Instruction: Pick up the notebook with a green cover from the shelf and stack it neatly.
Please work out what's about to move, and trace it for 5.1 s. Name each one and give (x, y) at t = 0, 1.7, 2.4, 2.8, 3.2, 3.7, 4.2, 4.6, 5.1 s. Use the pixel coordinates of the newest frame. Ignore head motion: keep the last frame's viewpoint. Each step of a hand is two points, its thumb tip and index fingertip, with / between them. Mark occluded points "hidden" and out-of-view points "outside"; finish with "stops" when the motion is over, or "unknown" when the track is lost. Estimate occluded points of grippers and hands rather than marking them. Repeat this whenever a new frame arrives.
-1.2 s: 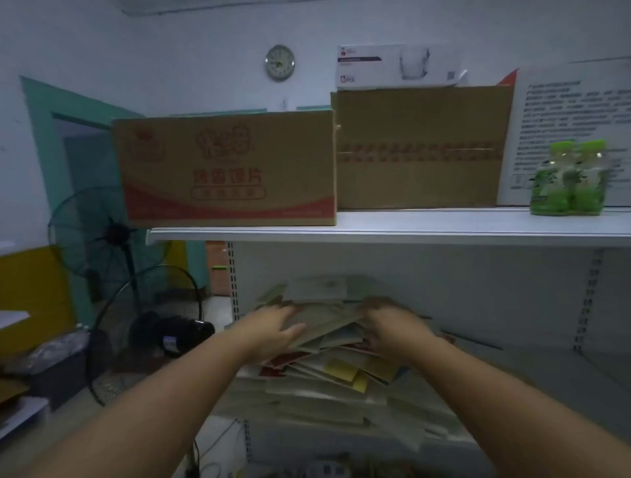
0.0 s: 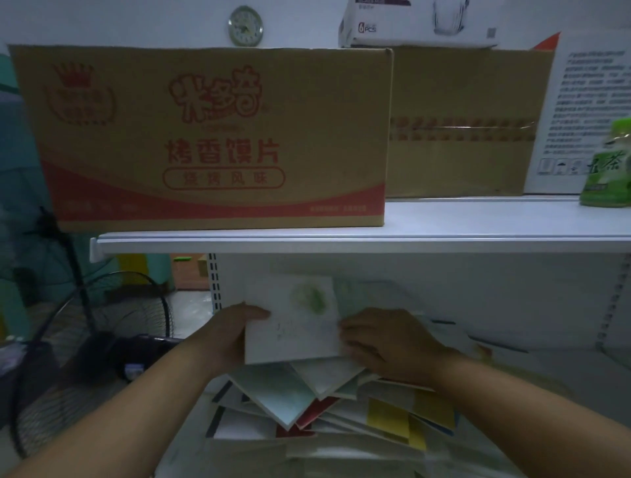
notebook with green meadow cover: (370, 298) (238, 336) (241, 318) (383, 389) outside outside hidden hidden hidden
green notebook with orange house: hidden (328, 302) (347, 279) (439, 342) outside outside outside outside outside
left hand: (272, 317)/(278, 304) (235, 341)/(232, 303) (211, 313)/(223, 312) unknown
right hand: (344, 337)/(338, 328) (335, 302)/(360, 293) (388, 277)/(392, 267) (508, 333)/(486, 309) outside outside outside outside outside

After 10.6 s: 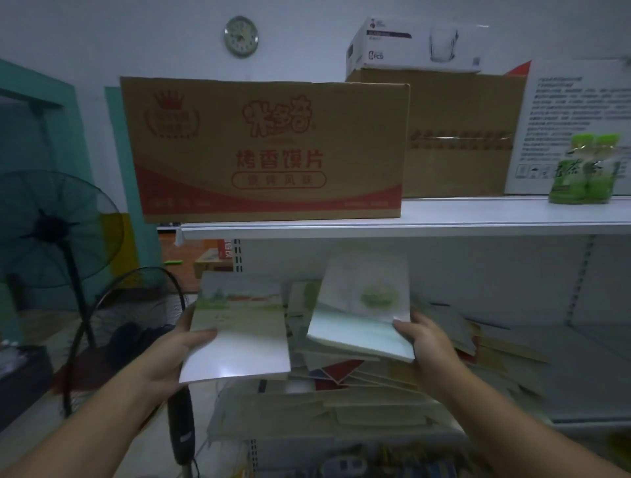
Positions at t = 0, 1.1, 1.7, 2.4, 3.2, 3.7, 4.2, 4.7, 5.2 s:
white notebook with red-roofed village: (239, 328) (302, 369) hidden hidden hidden hidden hidden hidden hidden
pale notebook with green tree: (363, 306) (329, 324) hidden hidden hidden hidden hidden hidden hidden
green notebook with orange house: hidden (421, 279) (545, 387) outside outside outside outside outside hidden
left hand: (222, 332)/(221, 302) (296, 324)/(303, 316) (495, 370)/(492, 344) outside outside outside outside outside outside
right hand: (389, 323)/(382, 317) (442, 291)/(430, 284) (608, 390)/(584, 353) outside outside outside outside outside outside

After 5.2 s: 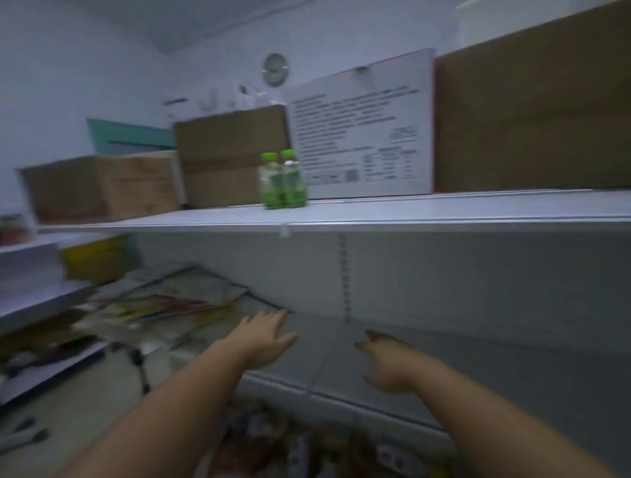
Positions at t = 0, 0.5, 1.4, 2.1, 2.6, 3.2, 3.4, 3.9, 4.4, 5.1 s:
notebook with green meadow cover: (161, 272) (161, 272) (161, 273) (150, 251) (119, 297) (119, 271) (112, 274) (123, 311) (123, 312) hidden
pale notebook with green tree: (122, 286) (122, 286) (122, 286) (122, 286) (122, 286) (122, 280) (120, 270) (98, 275) (98, 276) hidden
green notebook with orange house: hidden hidden hidden hidden hidden hidden hidden (109, 262) (102, 244) (115, 310)
left hand: (296, 330)/(287, 303) (119, 360)/(119, 336) (106, 284)/(109, 278) (88, 257)/(109, 273) (50, 269)/(91, 279) (77, 273)/(78, 262) (70, 273)/(72, 262) (90, 276)/(96, 269) (87, 277)/(93, 274) (157, 319)/(165, 309)
right hand: (360, 371)/(352, 335) (186, 370)/(183, 358) (144, 285)/(146, 271) (121, 244)/(135, 246) (112, 256)/(109, 256) (135, 279)/(143, 276) (130, 267)/(141, 262) (143, 275)/(160, 267) (148, 255)/(155, 247) (181, 318)/(201, 313)

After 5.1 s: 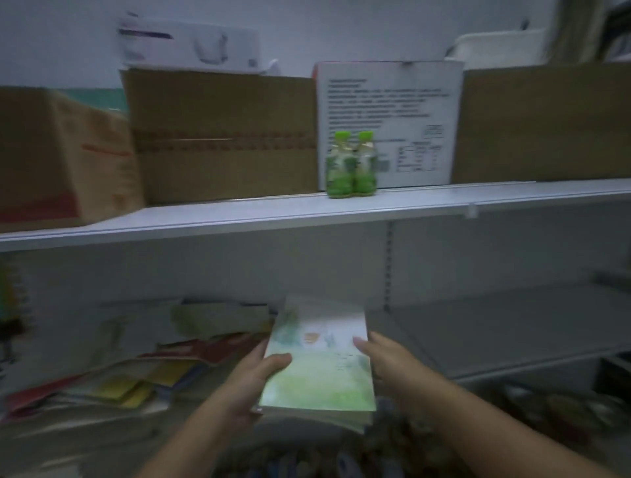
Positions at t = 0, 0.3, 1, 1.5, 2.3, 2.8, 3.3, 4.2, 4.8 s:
green notebook with orange house: (318, 355) (495, 384) (625, 348) outside outside outside stops
notebook with green meadow cover: hidden hidden hidden hidden hidden hidden hidden (238, 313) (184, 272)
left hand: (288, 362)/(293, 344) (472, 388)/(461, 365) (609, 324)/(600, 324) outside outside (556, 263)/(525, 249) (535, 460)/(450, 422) (140, 412)/(113, 386) (71, 304)/(108, 320)
right hand: (350, 344)/(349, 333) (538, 393)/(518, 372) outside outside outside (615, 282)/(590, 266) (534, 415)/(485, 384) (215, 343)/(206, 325) (201, 280)/(197, 277)

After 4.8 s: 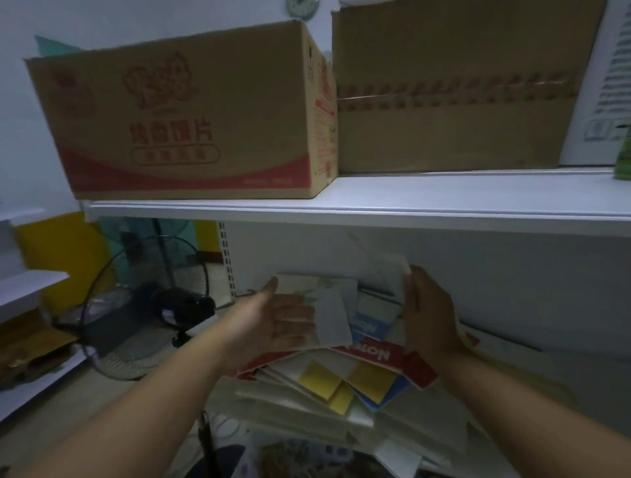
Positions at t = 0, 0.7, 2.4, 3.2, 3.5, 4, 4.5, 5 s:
notebook with green meadow cover: (385, 261) (219, 281) (171, 336) (341, 457) outside hidden hidden hidden
white notebook with red-roofed village: (315, 313) (300, 320) (193, 295) (332, 382) outside hidden hidden hidden
white notebook with red-roofed village: hidden hidden (279, 279) (435, 409) outside hidden hidden hidden
left hand: (280, 279)/(306, 301) (200, 289)/(218, 278) (169, 286)/(190, 275) (337, 366)/(344, 366) outside outside unknown
right hand: (409, 277)/(397, 269) (319, 315)/(339, 288) (286, 270)/(284, 275) (492, 421)/(473, 415) outside unknown

